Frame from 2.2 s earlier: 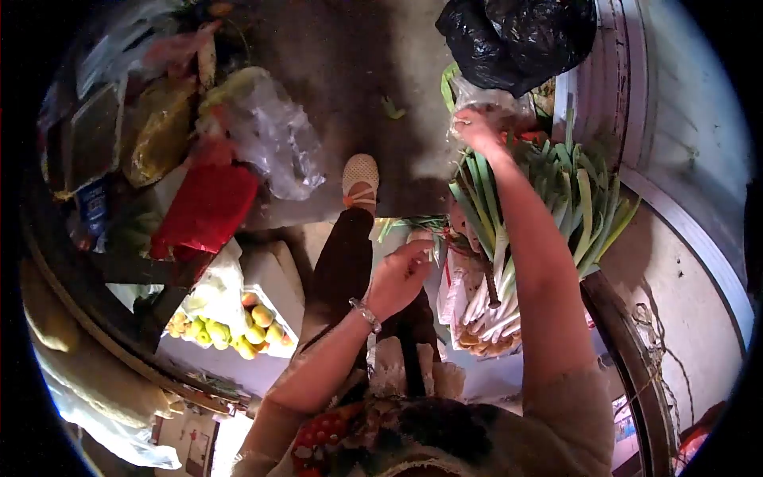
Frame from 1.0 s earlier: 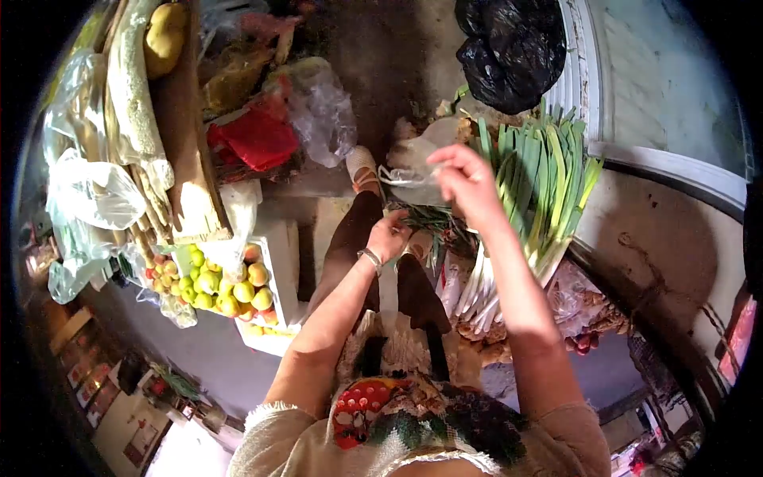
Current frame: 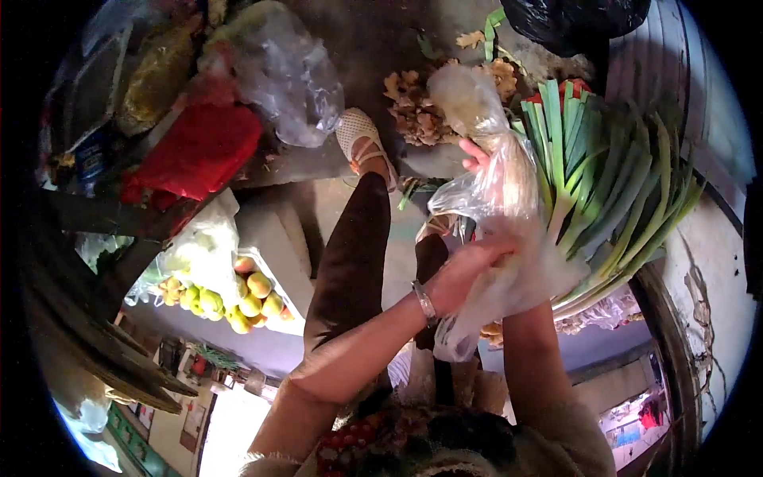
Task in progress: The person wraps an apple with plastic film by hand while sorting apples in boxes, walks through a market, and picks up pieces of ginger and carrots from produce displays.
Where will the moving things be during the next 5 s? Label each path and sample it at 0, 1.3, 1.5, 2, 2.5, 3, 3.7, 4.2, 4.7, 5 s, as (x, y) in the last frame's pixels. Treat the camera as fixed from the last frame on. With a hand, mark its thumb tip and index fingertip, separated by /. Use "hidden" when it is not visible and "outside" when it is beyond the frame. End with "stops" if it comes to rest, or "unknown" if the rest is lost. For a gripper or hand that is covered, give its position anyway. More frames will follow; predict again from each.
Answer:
empty clear plastic bag: (498, 197) (538, 205) (537, 206) (540, 192) (554, 212) (455, 183) (462, 184) stops
large bunch of knobby ginger: (502, 79) (502, 79) (502, 79) (502, 79) (502, 79) (502, 79) (502, 79) (498, 74) (447, 156) (432, 158)
left hand: (503, 278)/(518, 253) (447, 168)/(449, 163) (434, 160)/(436, 161) (442, 158)/(435, 169) (485, 231)/(501, 204) (491, 241)/(508, 219) (495, 229)/(507, 207) (471, 212)/(479, 199) (461, 171)/(422, 134) (441, 171)/(422, 147)
right hand: (494, 138)/(486, 127) (495, 195)/(531, 159) (491, 193)/(512, 158) (500, 199)/(510, 169) (510, 196)/(511, 175) (480, 238)/(473, 230) (469, 198)/(482, 182) (496, 75)/(512, 78) (475, 160)/(449, 142) (475, 88)/(501, 73)

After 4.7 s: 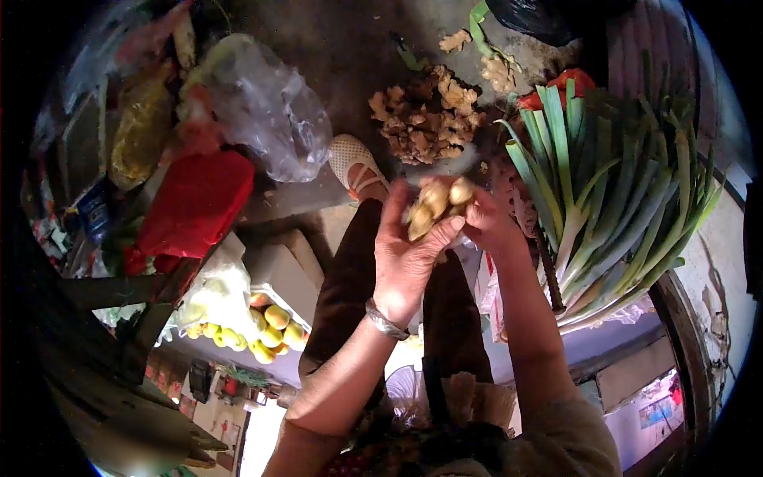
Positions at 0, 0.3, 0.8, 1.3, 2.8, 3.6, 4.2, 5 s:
large bunch of knobby ginger: (436, 205) (416, 201) (411, 196) (408, 217) (388, 253) (423, 262) (438, 267) (474, 282)
small ginger piece: (498, 74) (498, 74) (495, 68) (446, 113) hidden hidden hidden hidden
brown ginger cluster: hidden hidden hidden hidden (410, 130) (437, 132) (427, 135) (442, 157)
left hand: (454, 220)/(409, 175) (433, 219)/(411, 189) (443, 237)/(427, 204) (431, 228)/(413, 200) (415, 333)/(462, 217) (452, 342)/(476, 220) (453, 335)/(480, 228) (464, 339)/(473, 226)
right hand: (471, 197)/(442, 175) (467, 98)/(493, 76) (487, 77)/(495, 73) (454, 123)/(460, 110) (404, 126)/(394, 101) (453, 146)/(449, 138) (430, 162)/(439, 111) (434, 155)/(449, 136)

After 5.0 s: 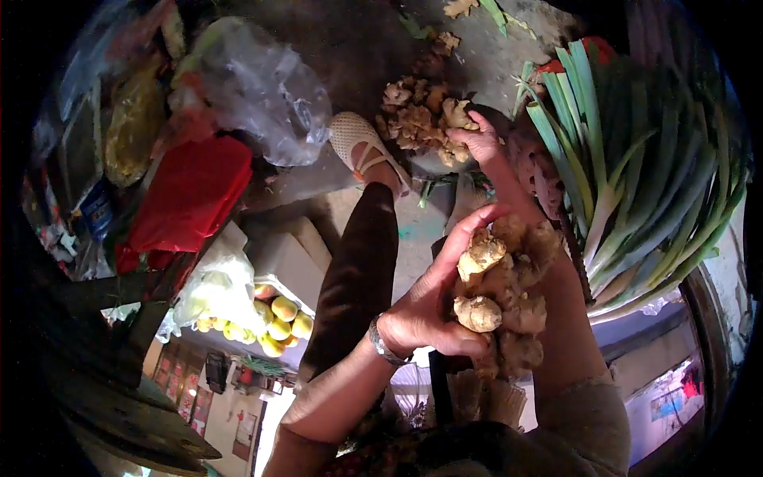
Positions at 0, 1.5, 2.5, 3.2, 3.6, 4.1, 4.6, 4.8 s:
large bunch of knobby ginger: (505, 292) (466, 453) outside (556, 445) (558, 449) (541, 472) outside outside
brown ginger cluster: (454, 131) (463, 242) (541, 282) (691, 264) (700, 270) stops
left hand: (482, 348)/(494, 205) (433, 473)/(469, 403) outside/(515, 473) (562, 451)/(571, 431) (566, 463)/(576, 435) outside outside outside
right hand: (445, 130)/(461, 110) (517, 280)/(501, 264) (580, 368)/(581, 356) (682, 362)/(686, 349) (561, 368)/(560, 360) (461, 399)/(461, 394) (448, 410)/(447, 404) (449, 415)/(447, 409)

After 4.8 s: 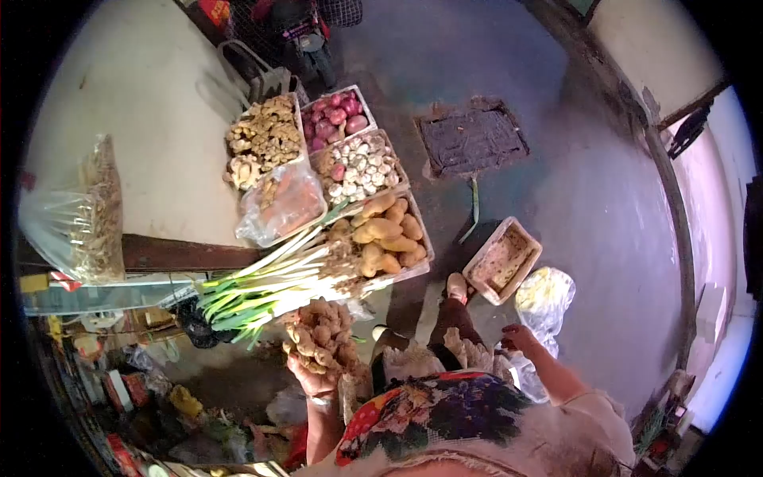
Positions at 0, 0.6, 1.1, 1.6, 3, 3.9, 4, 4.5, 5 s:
large bunch of knobby ginger: (320, 337) (433, 215) (420, 88) (410, 34) (327, 70) (330, 92) (325, 92) stops
left hand: (288, 352)/(301, 316) (400, 225)/(409, 207) (396, 77)/(401, 84) (387, 26)/(388, 37) (319, 68)/(317, 96) (327, 93)/(331, 109) (320, 93)/(326, 109) stops
right hand: (504, 332)/(501, 331) (568, 308)/(566, 310) (556, 207)/(553, 211) (527, 130)/(524, 135) (353, 61)/(351, 66) (251, 111)/(243, 122) (251, 110)/(243, 119) (234, 110)/(228, 115) (221, 126)/(220, 129)

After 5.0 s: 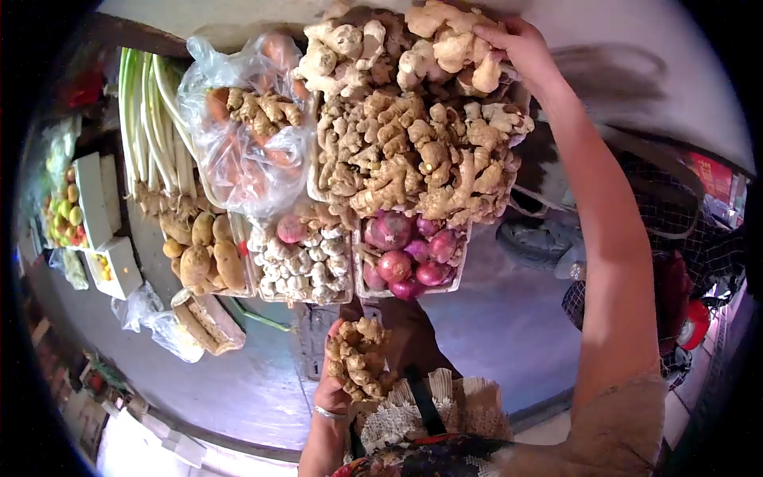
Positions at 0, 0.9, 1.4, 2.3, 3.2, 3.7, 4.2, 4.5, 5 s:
large bunch of knobby ginger: (360, 358) (356, 353) (346, 351) (355, 351) (512, 225) (497, 94) (486, 91) (491, 92) (451, 107)
large pale ginger root: (455, 39) (450, 21) stops
smooth yellowish ginger root: hidden (481, 81) (506, 95) (413, 38) (427, 41) stops
left hand: (342, 380)/(343, 321) (339, 375)/(342, 316) (328, 374)/(333, 316) (336, 373)/(341, 313) (524, 223)/(457, 148) (477, 275)/(474, 241) (398, 335)/(395, 315) (384, 351)/(380, 331) (331, 393)/(342, 380)
right hand: (477, 29)/(480, 23) (476, 81)/(483, 51) (514, 99)/(522, 80) (424, 17)/(458, 16) (579, 224)/(515, 160) (498, 83)/(514, 72) (508, 84)/(507, 79) (506, 86)/(505, 87) (283, 154)/(277, 127)

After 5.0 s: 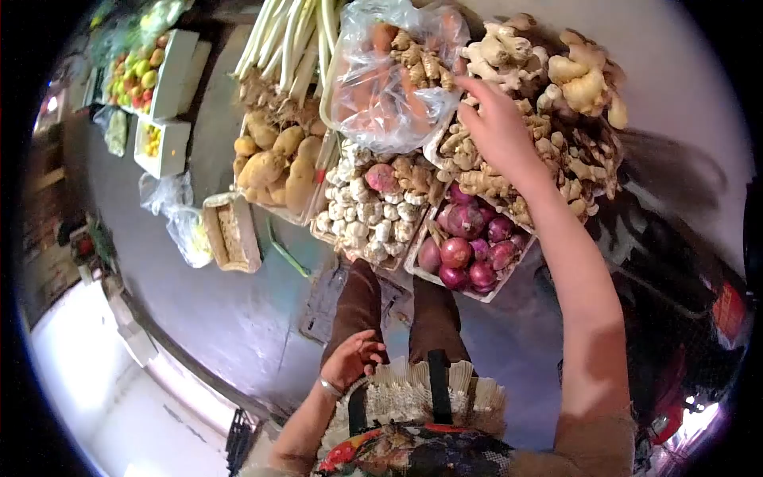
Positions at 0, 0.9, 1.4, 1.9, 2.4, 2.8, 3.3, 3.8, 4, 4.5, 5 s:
branched brown ginger root: (423, 62) (554, 193) (547, 207) (547, 207) hidden hidden hidden hidden hidden hidden hidden
small brown ginger root: (416, 176) (416, 176) (413, 174) (409, 200) (510, 127) hidden hidden hidden hidden hidden hidden
clear plastic carrot bag: (393, 78) (393, 78) (393, 78) (393, 78) (393, 78) (393, 78) (375, 78) (388, 76) (389, 79) (388, 95) (394, 98)
left hand: (359, 341)/(373, 333) (299, 321)/(314, 311) (297, 317)/(312, 310) (292, 315)/(308, 307) (287, 313)/(302, 305) (280, 312)/(296, 303) (274, 307)/(289, 299) (277, 286)/(288, 279) (283, 209)/(284, 183) (324, 129)/(323, 122) (317, 122)/(319, 102)
right hand: (463, 103)/(461, 81) (548, 162)/(562, 159) (403, 192)/(421, 166) (400, 208)/(413, 189) (479, 140)/(490, 107) (426, 123)/(438, 88) (343, 73)/(352, 69) (357, 139)/(366, 120) (347, 148)/(351, 140) (372, 170)/(379, 150) (402, 167)/(392, 152)

